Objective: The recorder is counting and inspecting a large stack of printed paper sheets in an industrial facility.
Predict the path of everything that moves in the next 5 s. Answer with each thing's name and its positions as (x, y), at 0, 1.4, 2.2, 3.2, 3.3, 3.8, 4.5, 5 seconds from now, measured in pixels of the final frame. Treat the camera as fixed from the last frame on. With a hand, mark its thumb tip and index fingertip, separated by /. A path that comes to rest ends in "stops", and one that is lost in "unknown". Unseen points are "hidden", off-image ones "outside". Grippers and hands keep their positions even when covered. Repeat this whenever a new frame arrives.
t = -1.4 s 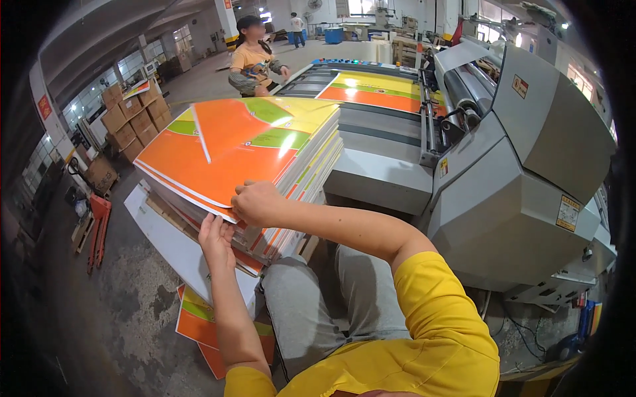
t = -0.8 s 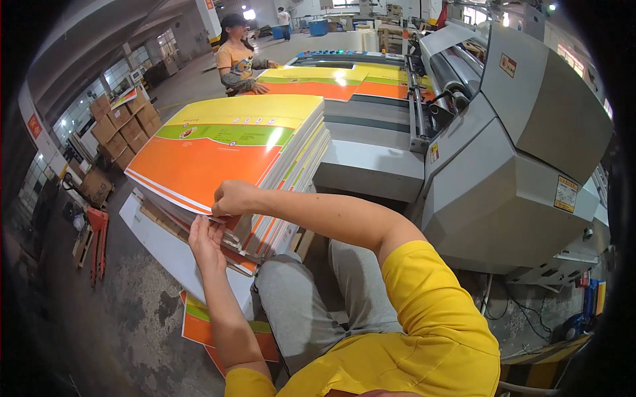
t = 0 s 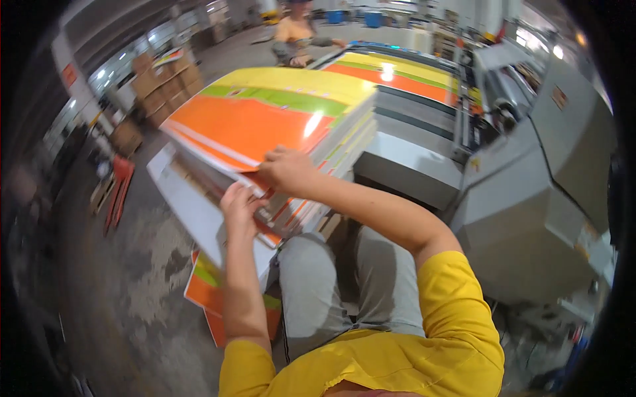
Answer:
bunch of orange, green and yellow printed sheets: (270, 115) (259, 114) (274, 111) (253, 116) (254, 117) (262, 109) (234, 117) (244, 125)
left hand: (248, 187)/(248, 185) (265, 205)/(261, 195) (261, 193)/(259, 193) (248, 184)/(245, 177) (245, 184)/(240, 178) (251, 185)/(254, 183) (261, 182)/(264, 176) (236, 182)/(243, 174)
right hand: (267, 180)/(266, 173) (261, 165)/(261, 162) (269, 168)/(263, 161) (256, 171)/(263, 168) (259, 180)/(255, 176) (257, 161)/(258, 156) (258, 149)/(255, 142) (266, 180)/(269, 174)

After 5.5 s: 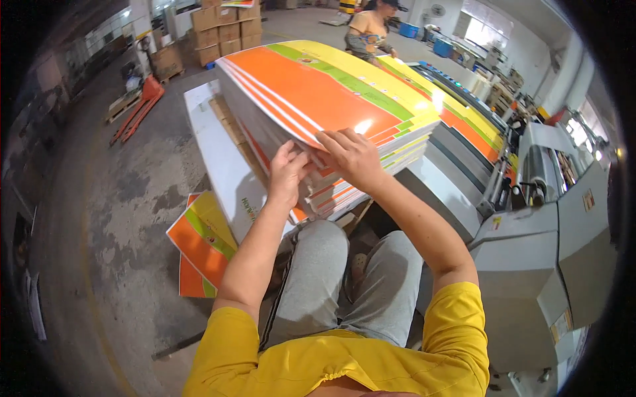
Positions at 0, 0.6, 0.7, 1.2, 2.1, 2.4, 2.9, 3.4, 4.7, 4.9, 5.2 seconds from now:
bunch of orange, green and yellow printed sheets: (326, 91) (337, 89) (336, 90) (332, 87) (316, 92) (318, 75) (314, 91) (313, 89) (319, 86) (316, 82) (316, 91)
left hand: (304, 151)/(293, 141) (304, 151)/(307, 155) (302, 150)/(307, 152) (306, 156)/(304, 144) (304, 150)/(291, 141) (306, 145)/(305, 146) (307, 142)/(320, 149) (318, 154)/(317, 146) (311, 144)/(299, 137) (312, 149)/(316, 154) (315, 156)/(318, 162)
right hand: (325, 148)/(323, 138) (320, 144)/(319, 138) (317, 150)/(316, 143) (317, 128)/(319, 125) (323, 148)/(322, 138) (349, 90)/(339, 91) (326, 150)/(321, 141) (324, 143)/(320, 138) (331, 110)/(326, 113) (333, 107)/(329, 106) (330, 142)/(326, 138)

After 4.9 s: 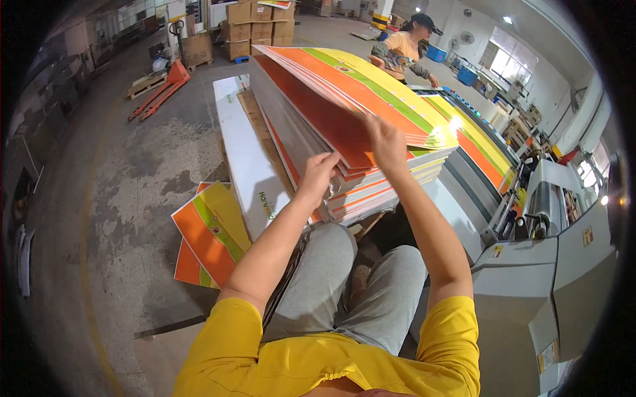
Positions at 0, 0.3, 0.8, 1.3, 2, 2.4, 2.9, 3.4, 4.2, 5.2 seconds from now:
left hand: (341, 154)/(343, 160) (343, 161)/(344, 168) (341, 147)/(348, 151) (345, 160)/(343, 153) (333, 154)/(330, 144) (336, 150)/(329, 144) (343, 160)/(343, 167) (340, 147)/(348, 151) (334, 147)/(328, 138) (341, 149)/(326, 139)
right hand: (368, 117)/(363, 116) (359, 150)/(356, 146) (355, 156)/(353, 144) (357, 152)/(353, 147) (351, 152)/(357, 161) (359, 144)/(361, 138) (358, 153)/(352, 144) (353, 159)/(356, 144) (367, 159)/(352, 142) (353, 155)/(360, 157)

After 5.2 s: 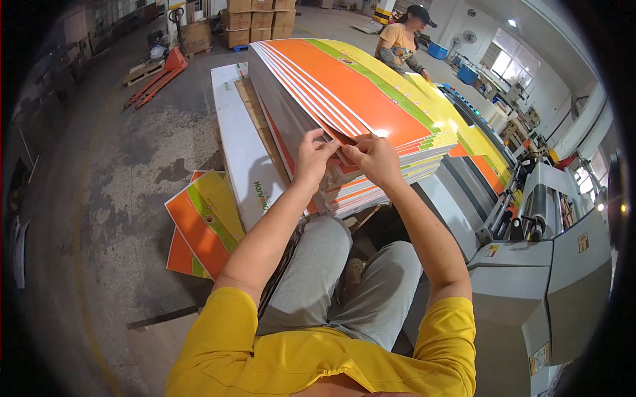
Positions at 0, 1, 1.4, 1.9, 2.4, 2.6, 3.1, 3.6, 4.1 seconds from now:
bunch of orange, green and yellow printed sheets: (350, 91) (343, 85) (341, 89) (337, 87) (346, 88) (348, 87) (350, 91) (349, 91) (359, 81)
left hand: (337, 140)/(321, 130) (357, 144)/(355, 156) (360, 150)/(358, 155) (347, 138)/(351, 138) (344, 152)/(344, 149) (342, 148)/(340, 140) (336, 140)/(336, 138) (327, 139)/(329, 134) (336, 175)/(337, 165)
right hand: (349, 146)/(356, 149) (382, 125)/(379, 123) (373, 141)/(363, 132) (361, 142)/(359, 130) (358, 147)/(351, 137) (361, 147)/(355, 135) (357, 150)/(355, 146) (351, 143)/(356, 140) (383, 108)/(376, 114)

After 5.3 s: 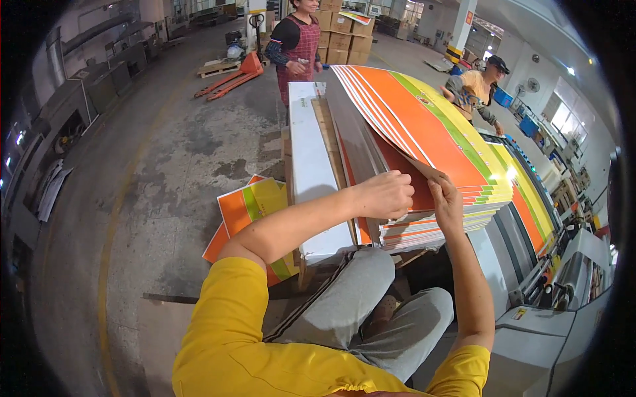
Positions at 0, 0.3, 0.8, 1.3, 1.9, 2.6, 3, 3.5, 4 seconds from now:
bunch of orange, green and yellow printed sheets: (425, 129) (424, 130) (426, 120) (429, 134) (427, 135) (430, 134) (433, 135) (432, 138) (438, 132)
left hand: (403, 208)/(396, 205) (413, 201)/(407, 198) (402, 179)/(377, 160) (396, 181)/(390, 169) (397, 178)/(390, 169) (398, 176)/(388, 166) (400, 186)/(402, 192) (399, 186)/(402, 190) (400, 186)/(397, 171)
right hand: (433, 181)/(428, 172) (431, 185)/(428, 174) (461, 161)/(450, 159) (426, 194)/(423, 181) (411, 190)/(417, 193) (422, 184)/(428, 174) (422, 185)/(419, 176) (421, 202)/(417, 187) (429, 171)/(429, 165)

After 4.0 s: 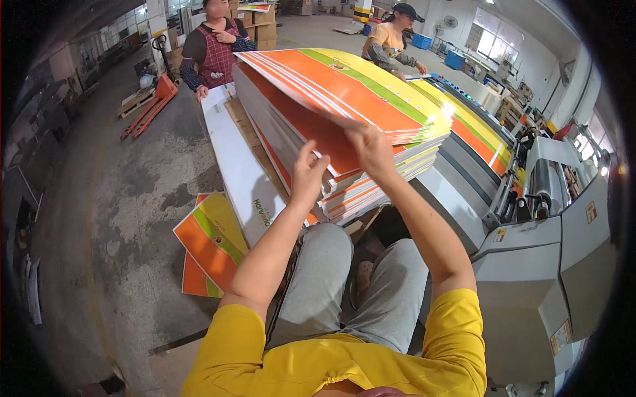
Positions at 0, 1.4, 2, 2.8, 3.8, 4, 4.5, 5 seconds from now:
bunch of orange, green and yellow printed sheets: (346, 91) (329, 80) (320, 98) (356, 96) (336, 102) (337, 99) (336, 100) (332, 93)
left hand: (326, 157)/(319, 143) (346, 150)/(349, 147) (315, 152)/(318, 142) (315, 153)/(306, 144) (319, 152)/(311, 142) (320, 152)/(311, 144) (324, 149)/(313, 142) (327, 149)/(331, 158)
right hand: (348, 132)/(348, 126) (379, 113)/(369, 114) (343, 165)/(328, 149) (341, 149)/(345, 145) (350, 166)/(336, 146) (348, 161)/(340, 152) (336, 154)/(344, 159) (352, 146)/(354, 137)

